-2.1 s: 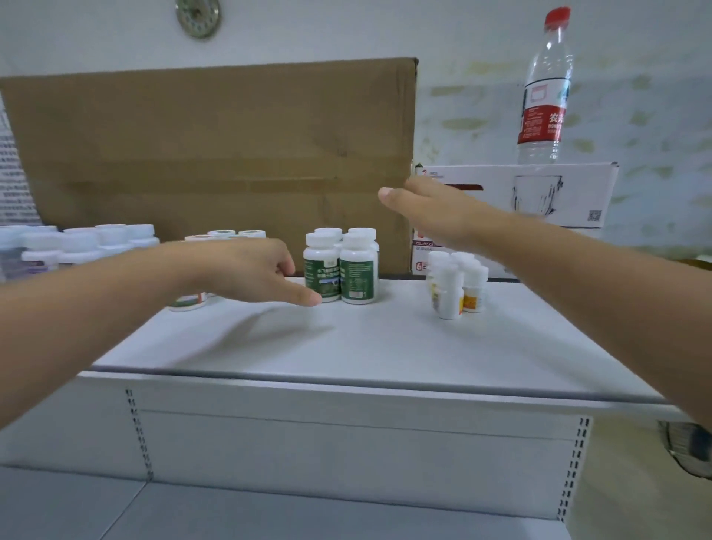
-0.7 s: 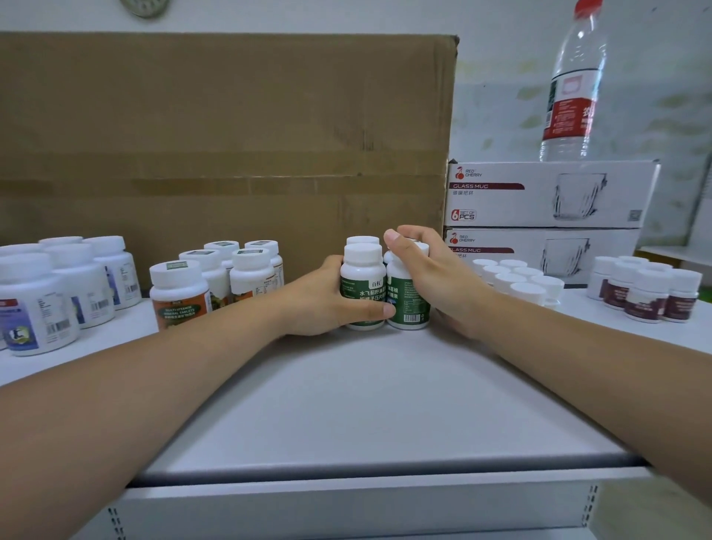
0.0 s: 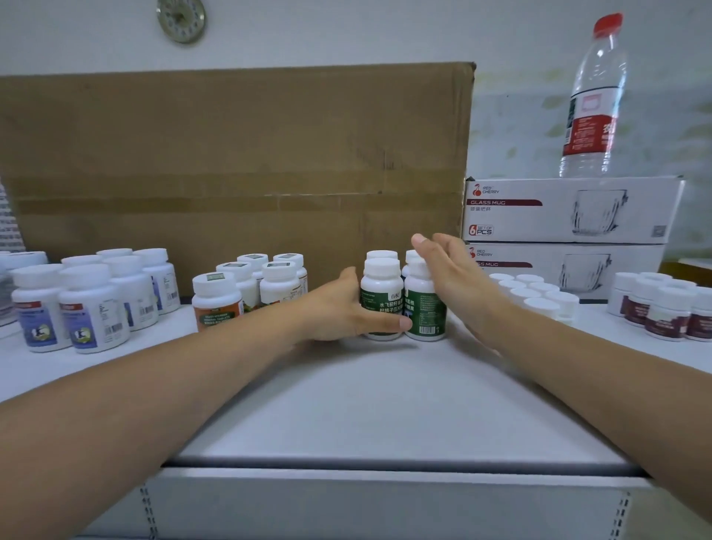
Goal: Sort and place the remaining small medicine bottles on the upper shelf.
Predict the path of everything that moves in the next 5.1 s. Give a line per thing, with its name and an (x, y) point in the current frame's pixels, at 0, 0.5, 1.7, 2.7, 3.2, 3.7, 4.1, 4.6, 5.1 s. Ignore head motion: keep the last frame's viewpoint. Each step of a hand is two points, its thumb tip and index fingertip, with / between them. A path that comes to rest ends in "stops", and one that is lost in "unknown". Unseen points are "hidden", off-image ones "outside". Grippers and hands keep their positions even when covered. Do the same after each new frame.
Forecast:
green-label white bottles: (403, 296) (369, 298) stops
orange-label white bottles: (247, 292) (247, 292) (255, 306) (258, 305) (262, 305) (266, 292) stops
left hand: (412, 321)/(396, 281) (333, 322)/(316, 299) (244, 337)/(269, 280) (241, 339)/(264, 271) (244, 341)/(263, 274) (225, 353)/(224, 286) (55, 361)/(54, 354) (23, 340)/(57, 266) (50, 348)/(117, 273)
right hand: (415, 233)/(429, 233) (397, 177)/(405, 160) (259, 258)/(293, 243) (263, 255)/(298, 244) (264, 256)/(299, 245) (265, 221)/(295, 218) (136, 183)/(149, 197) (27, 228)/(127, 210) (65, 264)/(126, 240)

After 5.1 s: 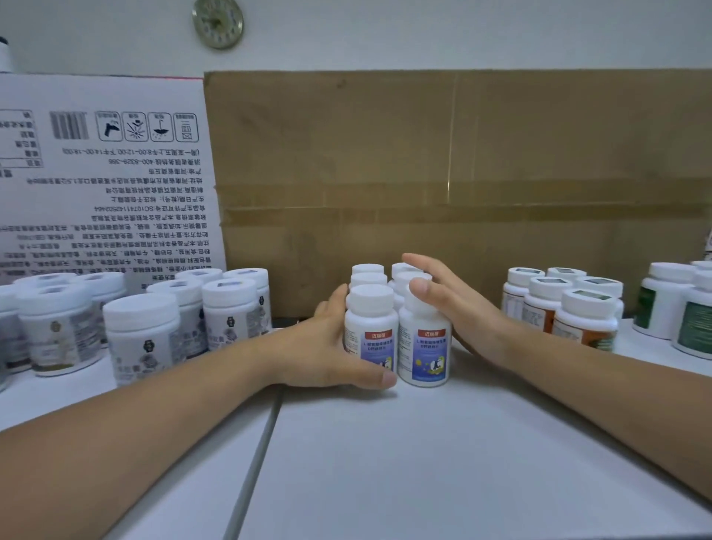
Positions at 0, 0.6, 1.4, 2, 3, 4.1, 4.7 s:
blue-label white bottles: (397, 328) (397, 330) (396, 330) (396, 328) (375, 318) stops
grey-label white jars: (189, 323) (189, 323) (189, 323) (189, 323) (189, 323) (210, 328) (210, 329)
left hand: (394, 382)/(383, 291) (399, 383)/(396, 300) (396, 382)/(392, 292) (392, 390)/(380, 300) (123, 355)/(116, 282) (169, 359)/(219, 286) (159, 359)/(207, 277)
right hand: (407, 284)/(398, 254) (408, 281)/(397, 260) (411, 284)/(397, 262) (425, 256)/(409, 243) (185, 230)/(232, 210) (190, 281)/(255, 260) (193, 272)/(245, 267)

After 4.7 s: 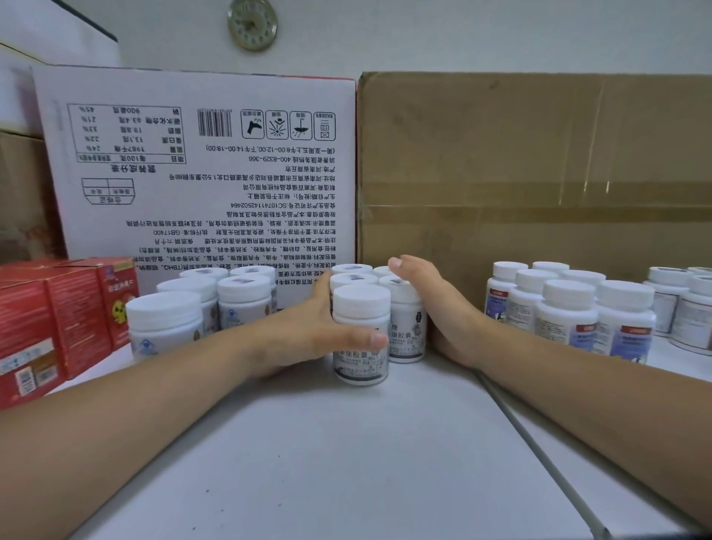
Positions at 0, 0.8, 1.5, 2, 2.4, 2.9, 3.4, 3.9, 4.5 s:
white jars with gold-trimmed labels: (200, 308) (200, 308) (200, 308) (200, 308) (200, 308) (200, 308) (200, 308) (200, 308) (231, 326)
left hand: (383, 349)/(368, 271) (384, 364)/(371, 274) (386, 370)/(374, 276) (388, 374)/(372, 277) (377, 373)/(366, 279) (373, 372)/(363, 281) (382, 388)/(351, 303) (208, 397)/(189, 381) (193, 371)/(168, 301)
right hand: (385, 265)/(387, 263) (394, 261)/(396, 254) (386, 284)/(401, 252) (392, 276)/(390, 255) (393, 277)/(390, 256) (390, 277)/(391, 249) (414, 245)/(399, 235) (320, 183)/(324, 154) (267, 242)/(258, 256)

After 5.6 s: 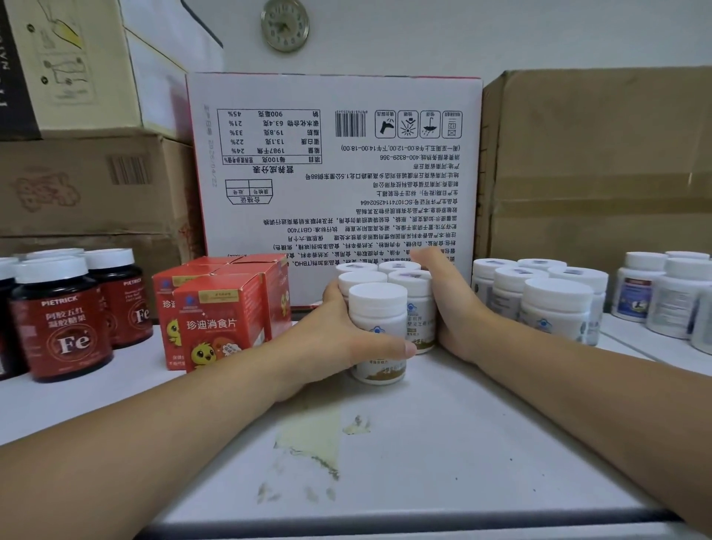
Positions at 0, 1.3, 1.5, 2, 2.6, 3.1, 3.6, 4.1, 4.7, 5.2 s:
small red medicine boxes: (222, 312) (222, 312) (222, 312) (222, 312) (222, 312) (222, 312) (222, 312) (222, 312) (222, 312) (238, 324)
left hand: (414, 355)/(370, 283) (422, 354)/(370, 274) (422, 356)/(371, 274) (415, 356)/(370, 276) (396, 357)/(381, 278) (394, 361)/(390, 306) (398, 376)/(395, 322) (356, 408)/(323, 351) (173, 390)/(153, 306) (202, 377)/(218, 289)
right hand: (407, 256)/(381, 274) (423, 243)/(395, 267) (423, 244)/(394, 266) (419, 247)/(392, 268) (415, 252)/(389, 272) (416, 250)/(393, 268) (414, 246)/(399, 260) (410, 200)/(405, 201) (229, 194)/(253, 211) (268, 247)/(217, 282)

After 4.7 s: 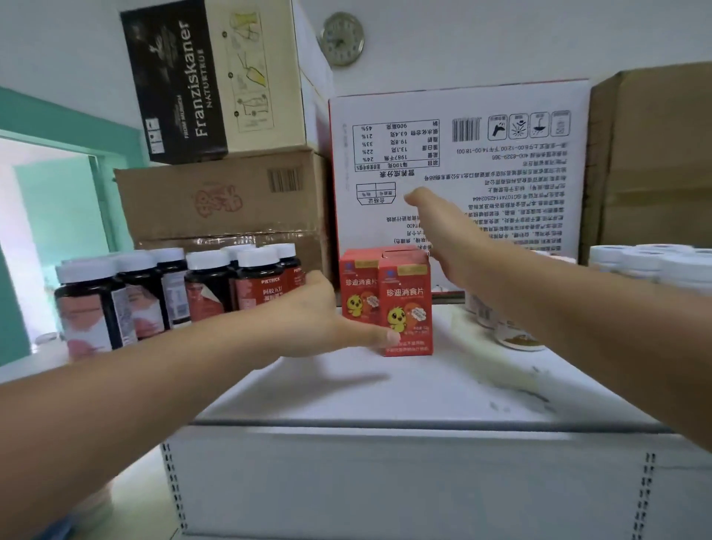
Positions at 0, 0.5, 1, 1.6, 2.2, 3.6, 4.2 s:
small red medicine boxes: (388, 301) (388, 298) (387, 299) (387, 300) (388, 299) (390, 299) (393, 284)
left hand: (400, 336)/(333, 284) (398, 333)/(374, 272) (395, 329)/(370, 273) (383, 326)/(378, 274) (388, 324)/(378, 269) (388, 326)/(366, 267) (241, 337)/(190, 346)
right hand: (403, 193)/(404, 207) (418, 236)/(383, 264) (415, 236)/(382, 265) (414, 231)/(381, 265) (417, 230)/(380, 262) (405, 246)/(389, 270) (330, 153)/(328, 151)

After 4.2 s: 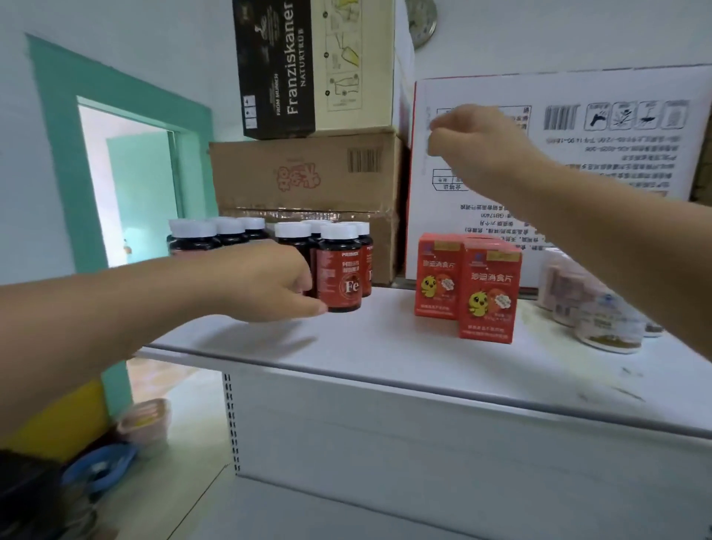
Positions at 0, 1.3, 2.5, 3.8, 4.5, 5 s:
dark pink-label bottles: (214, 236) (214, 236) (214, 236) (214, 236) (214, 236) (208, 266)
left hand: (328, 303)/(282, 306) (318, 277)/(321, 244) (317, 280)/(325, 254) (289, 306)/(263, 301) (137, 278)/(165, 231) (163, 265)/(207, 221)
right hand: (433, 133)/(425, 133) (316, 238)/(353, 230) (322, 240)/(344, 225) (332, 187)/(358, 160) (207, 176)/(239, 182) (163, 226)/(214, 202)

